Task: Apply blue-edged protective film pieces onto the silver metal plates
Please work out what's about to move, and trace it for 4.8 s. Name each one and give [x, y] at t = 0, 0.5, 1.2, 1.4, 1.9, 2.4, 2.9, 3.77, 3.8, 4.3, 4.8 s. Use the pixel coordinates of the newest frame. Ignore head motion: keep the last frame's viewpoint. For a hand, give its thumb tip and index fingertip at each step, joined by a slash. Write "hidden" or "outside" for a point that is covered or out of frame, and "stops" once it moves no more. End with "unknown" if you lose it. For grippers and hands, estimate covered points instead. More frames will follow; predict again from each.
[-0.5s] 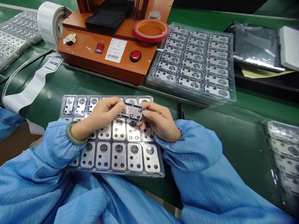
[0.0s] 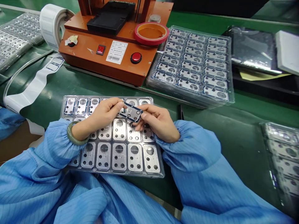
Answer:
silver metal plate with blue-edged film: [131, 113] [134, 106] stops
blue-edged clear film piece: [55, 64] [55, 64] [55, 64] [55, 64] [55, 64] [55, 64] [55, 61] [50, 59] [51, 60] [53, 74] [9, 99]
left hand: [123, 103]/[125, 109] [126, 102]/[126, 105] [103, 81]/[109, 79] [79, 70]/[80, 66] [55, 68]/[44, 63] [55, 67]/[45, 65] [54, 66]/[53, 68] [59, 61]/[60, 60] [59, 60]/[60, 59] [62, 81]/[55, 75] [22, 105]/[24, 105]
right hand: [136, 114]/[131, 110] [137, 109]/[137, 106] [135, 111]/[134, 111] [134, 110]/[135, 110] [135, 109]/[135, 110] [136, 109]/[134, 111] [136, 110]/[134, 111] [136, 110]/[134, 111] [136, 110]/[134, 111] [150, 104]/[150, 101] [139, 110]/[144, 104]

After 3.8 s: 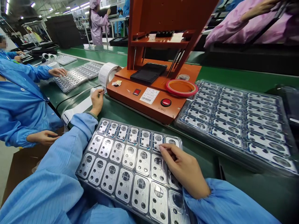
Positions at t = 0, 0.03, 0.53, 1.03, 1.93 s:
blue-edged clear film piece: [100, 91] [100, 92] [102, 103] [72, 113] [115, 125]
left hand: [103, 92]/[104, 91] [104, 92]/[105, 91] [104, 107]/[100, 102] [75, 118]/[75, 118] [118, 125]/[119, 126]
right hand: [162, 148]/[158, 148] [162, 148]/[158, 148] [178, 147]/[178, 143] [165, 149]/[170, 144] [145, 135]/[143, 133]

